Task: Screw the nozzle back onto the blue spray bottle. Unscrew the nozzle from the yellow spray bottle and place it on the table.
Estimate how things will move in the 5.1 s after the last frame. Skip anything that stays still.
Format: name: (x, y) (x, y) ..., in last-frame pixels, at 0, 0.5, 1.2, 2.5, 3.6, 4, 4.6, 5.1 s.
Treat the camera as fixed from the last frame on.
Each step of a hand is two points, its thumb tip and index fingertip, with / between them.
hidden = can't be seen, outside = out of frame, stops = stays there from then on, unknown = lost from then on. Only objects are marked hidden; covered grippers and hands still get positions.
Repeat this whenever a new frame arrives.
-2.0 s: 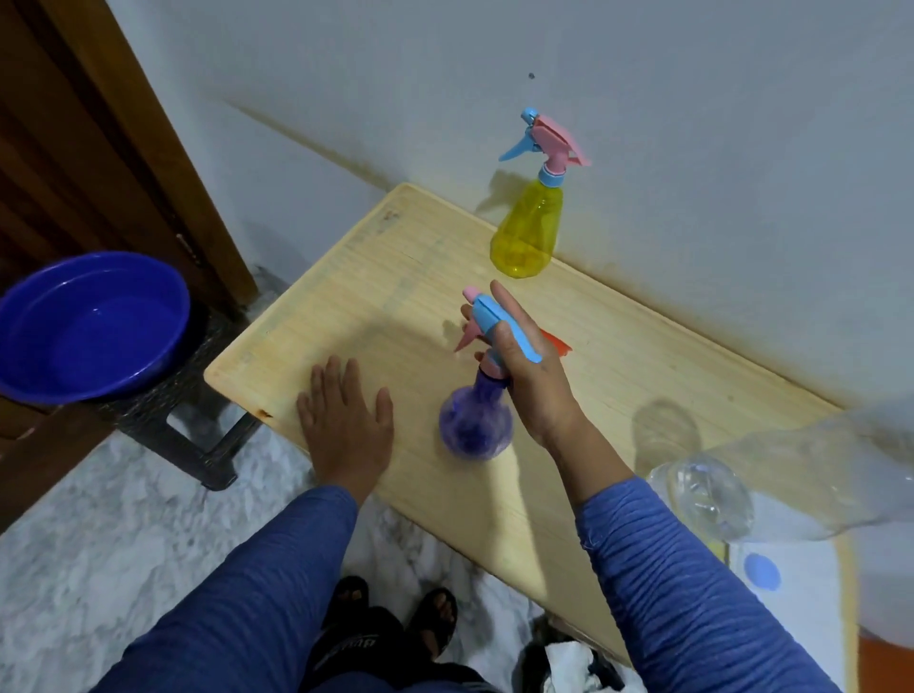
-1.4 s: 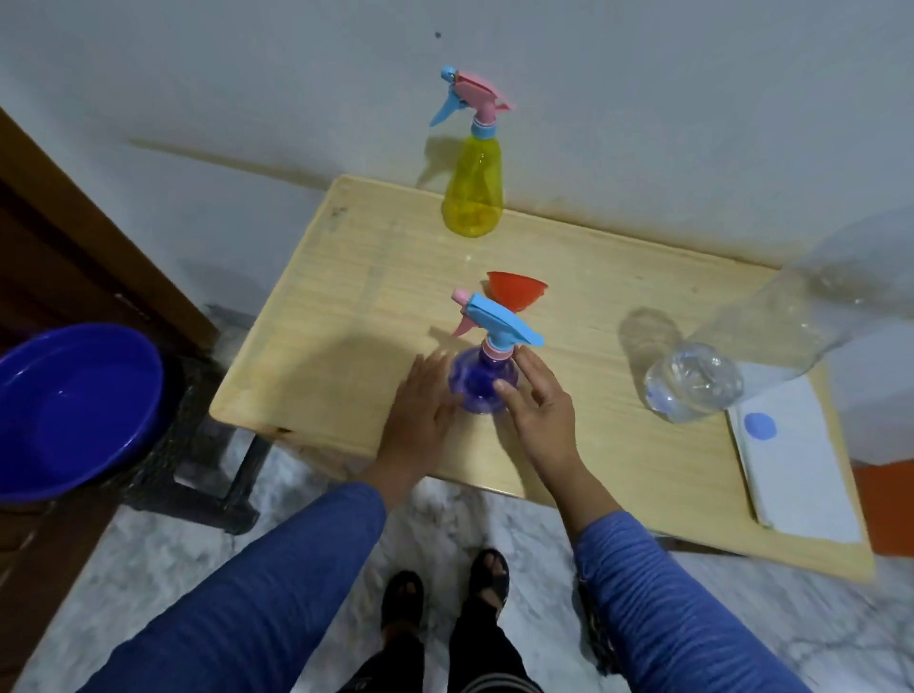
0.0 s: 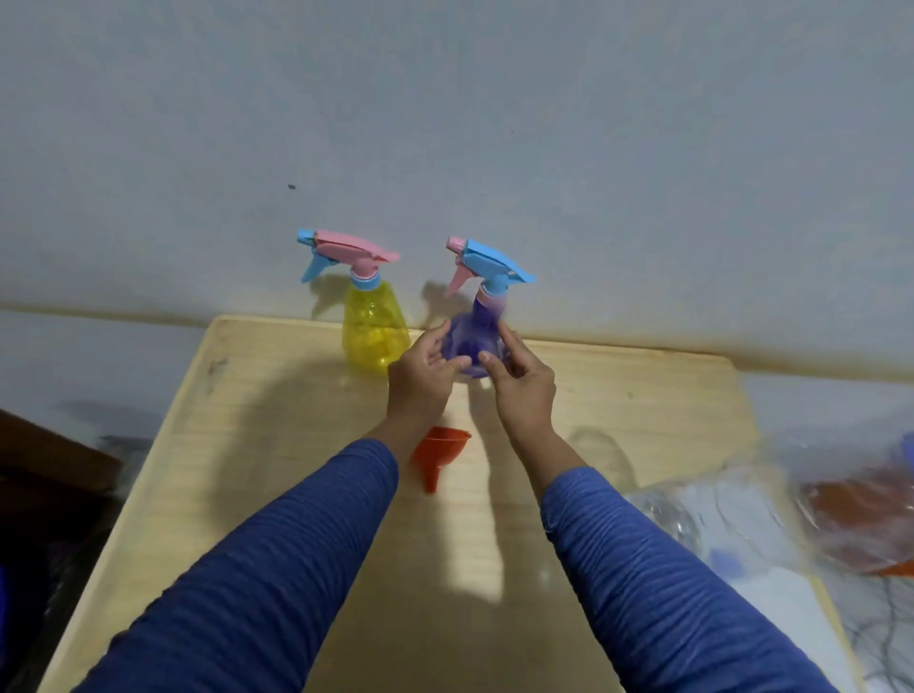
blue spray bottle: (477, 332) (473, 332) (475, 370) stops
yellow spray bottle: (374, 329) (374, 329) (374, 329) (412, 341) (468, 589) (460, 599) (455, 591) (456, 600)
pink spray nozzle with blue trigger: (350, 251) (350, 251) (350, 251) (409, 235) (469, 545) (462, 605) (494, 634) (493, 651)
left hand: (465, 362)/(450, 323) (465, 363)/(454, 336) (388, 365)/(383, 350) (406, 358)/(375, 292) (478, 642)/(432, 570) (483, 647)/(432, 567) (491, 634)/(432, 559) (489, 638)/(432, 563)
right hand: (480, 359)/(496, 325) (472, 358)/(486, 326) (428, 344)/(434, 330) (415, 349)/(448, 293) (481, 649)/(529, 629) (466, 604)/(488, 597) (490, 608)/(488, 543) (476, 609)/(488, 539)

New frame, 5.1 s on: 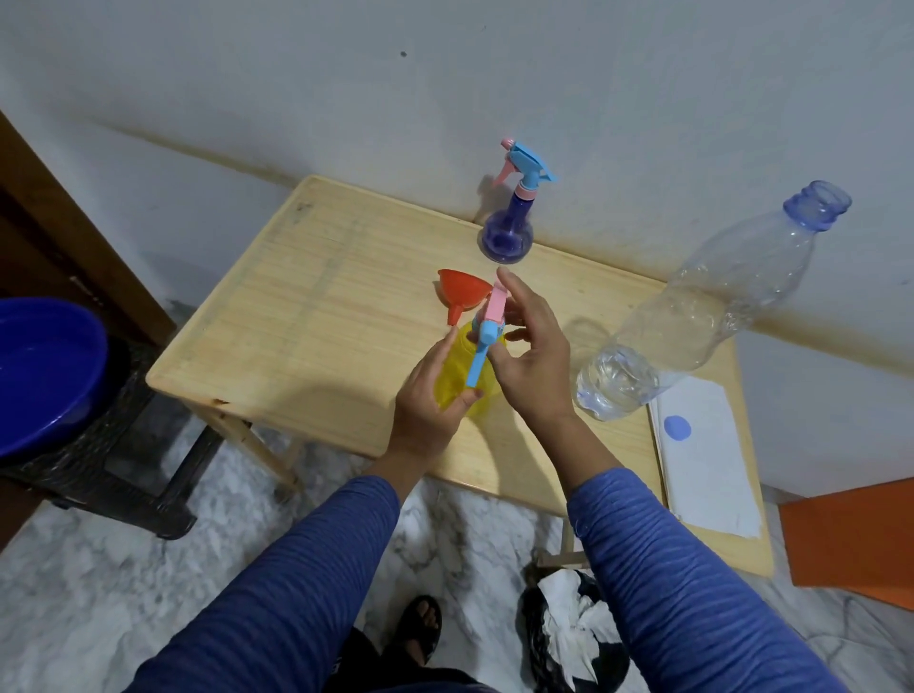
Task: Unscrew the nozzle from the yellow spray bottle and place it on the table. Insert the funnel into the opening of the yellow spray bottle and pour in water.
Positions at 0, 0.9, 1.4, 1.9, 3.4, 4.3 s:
yellow spray bottle: (460, 373) (463, 376) (474, 364) stops
pink spray nozzle with blue trigger: (493, 313) (482, 303) (465, 147) (532, 161) (513, 318) (513, 318)
red funnel: (460, 290) (460, 290) (460, 290) (460, 290) (443, 291) (516, 249)
right hand: (480, 338)/(501, 271) (484, 326)/(495, 266) (468, 200)/(494, 122) (529, 190)/(550, 147) (465, 286)/(466, 279) (559, 263)/(564, 242)

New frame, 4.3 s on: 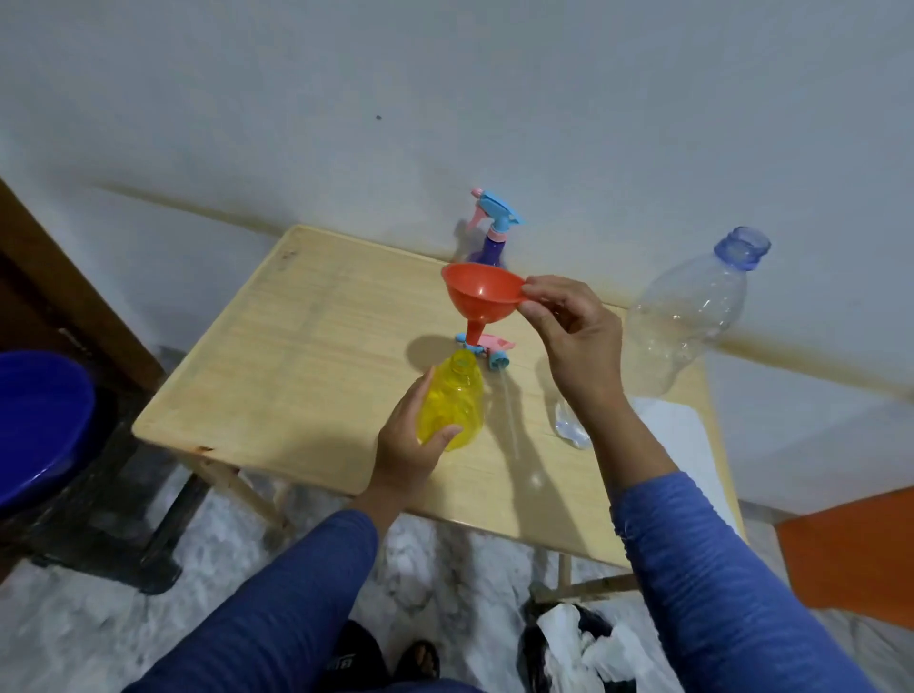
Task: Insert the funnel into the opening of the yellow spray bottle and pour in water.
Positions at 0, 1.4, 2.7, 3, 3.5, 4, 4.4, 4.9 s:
red funnel: (483, 293) (469, 338) stops
large clear plastic water bottle: (674, 326) (645, 311) (662, 420) (667, 422) (668, 407) (670, 399) (667, 402) (633, 347)
right hand: (523, 305)/(526, 285) (602, 323)/(701, 270) (613, 424)/(551, 313) (619, 426)/(553, 315) (626, 417)/(554, 314) (632, 415)/(557, 315) (623, 414)/(562, 304) (602, 353)/(704, 246)

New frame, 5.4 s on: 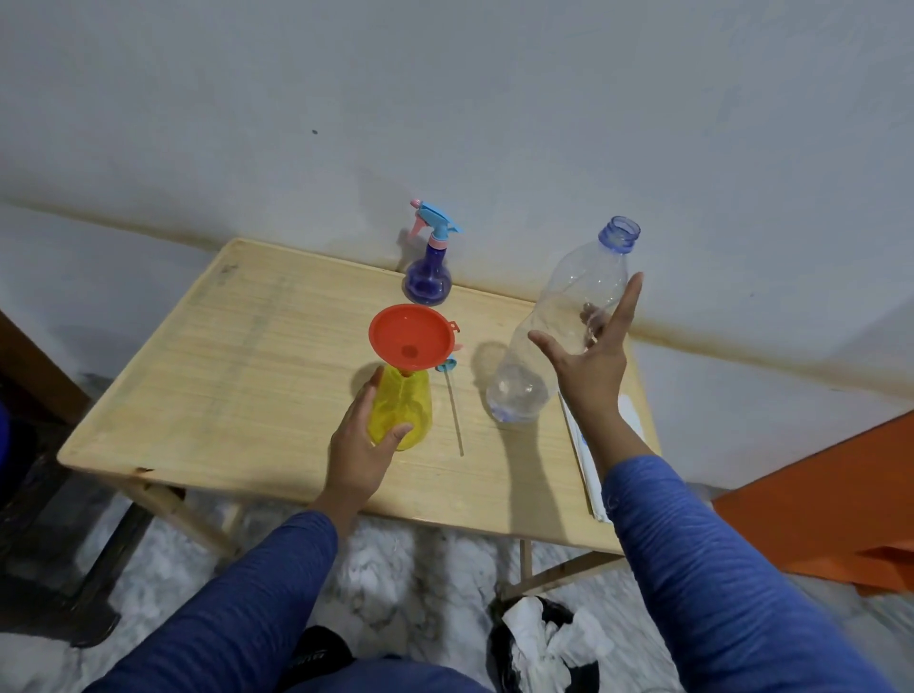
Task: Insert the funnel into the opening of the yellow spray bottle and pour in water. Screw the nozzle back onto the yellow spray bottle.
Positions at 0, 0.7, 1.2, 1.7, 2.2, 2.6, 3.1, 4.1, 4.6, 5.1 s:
pink spray nozzle with blue trigger: (447, 363) (447, 363) (447, 363) (447, 363) (447, 363) (447, 363) (447, 363) (447, 363) (428, 341) (438, 332)
red funnel: (413, 337) (413, 337) (414, 334) (414, 329) (416, 327) (415, 333) (419, 311) (383, 329) stops
right hand: (530, 332)/(634, 276) (429, 377)/(453, 323) (417, 367)/(431, 332) (416, 362)/(434, 324) (418, 362)/(434, 327) (417, 367)/(431, 333) (428, 331)/(443, 309) (383, 318)/(394, 320) (424, 352)/(447, 330) (444, 344)/(466, 323)

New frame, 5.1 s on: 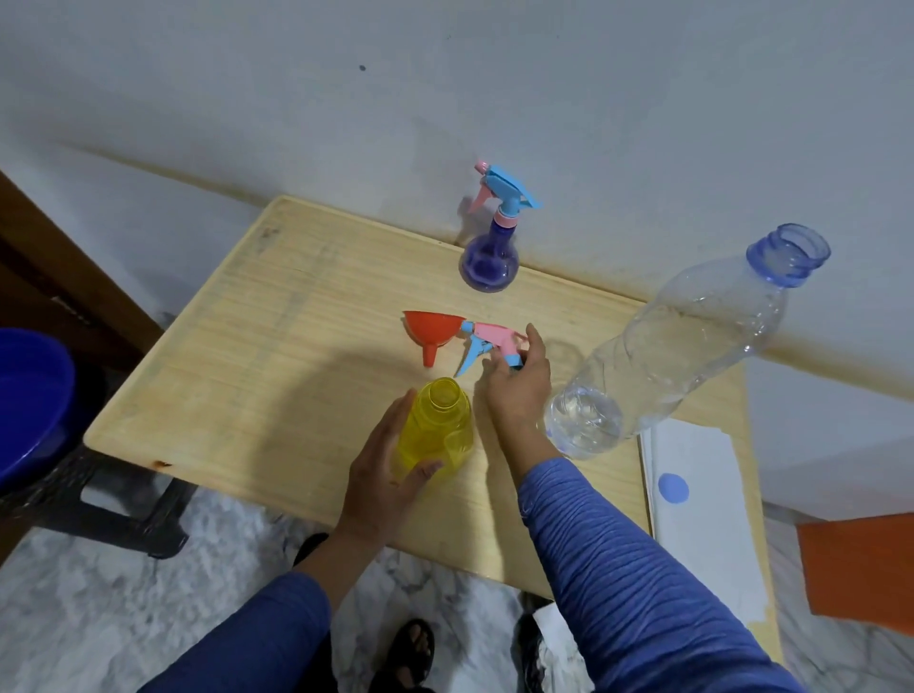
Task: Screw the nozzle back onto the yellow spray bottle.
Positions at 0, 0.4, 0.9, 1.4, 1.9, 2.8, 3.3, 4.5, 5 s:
pink spray nozzle with blue trigger: (493, 339) (518, 213) hidden hidden (132, 680) (159, 658) (186, 633) (212, 604) (227, 615)
right hand: (499, 351)/(529, 325) (519, 249)/(563, 189) (565, 189)/(651, 105) (432, 380)/(467, 336) (420, 394)/(450, 329) (433, 396)/(477, 323) (420, 402)/(433, 342) (443, 407)/(420, 357) (442, 409)/(414, 358)

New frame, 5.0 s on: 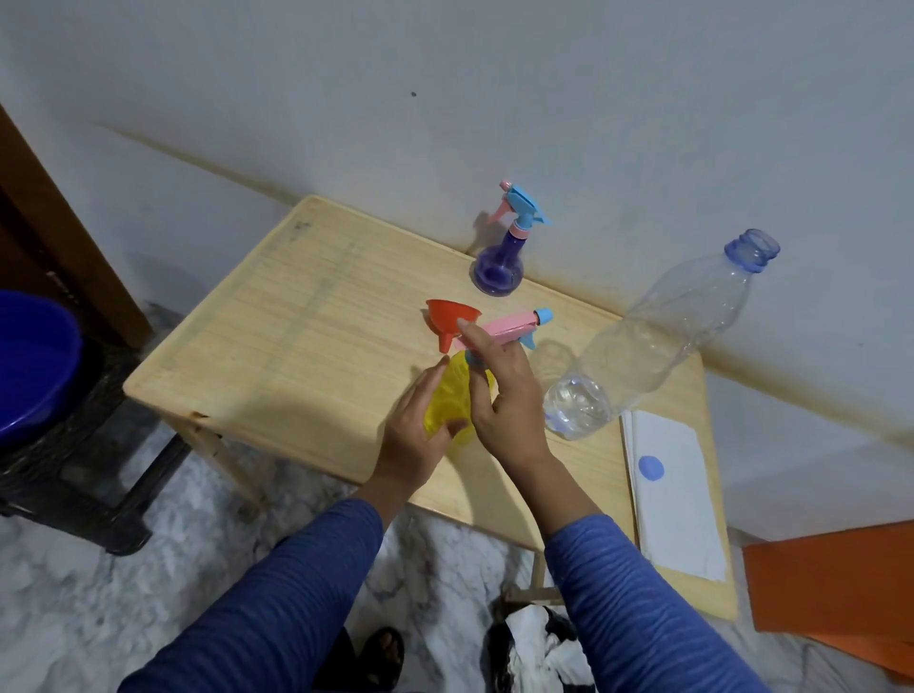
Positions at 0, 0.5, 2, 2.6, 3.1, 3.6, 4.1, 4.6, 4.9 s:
yellow spray bottle: (453, 399) (457, 400) (473, 408) (450, 472) (454, 465) (451, 396) (449, 407) (454, 401) (460, 378)
pink spray nozzle with blue trigger: (508, 326) (507, 322) (516, 316) (457, 342) (454, 338) (477, 306) (483, 328) (480, 326) (484, 290)
left hand: (464, 413)/(440, 358) (465, 415)/(442, 357) (425, 404)/(408, 371) (333, 394)/(291, 363) (334, 395)/(292, 362) (334, 395)/(293, 363) (437, 389)/(431, 351) (446, 400)/(444, 359) (456, 379)/(450, 339)
right hand: (477, 369)/(464, 318) (471, 360)/(466, 314) (491, 307)/(528, 259) (446, 351)/(435, 322) (446, 352)/(433, 318) (456, 304)/(463, 255) (446, 358)/(470, 306) (459, 406)/(490, 366) (472, 379)/(501, 334)

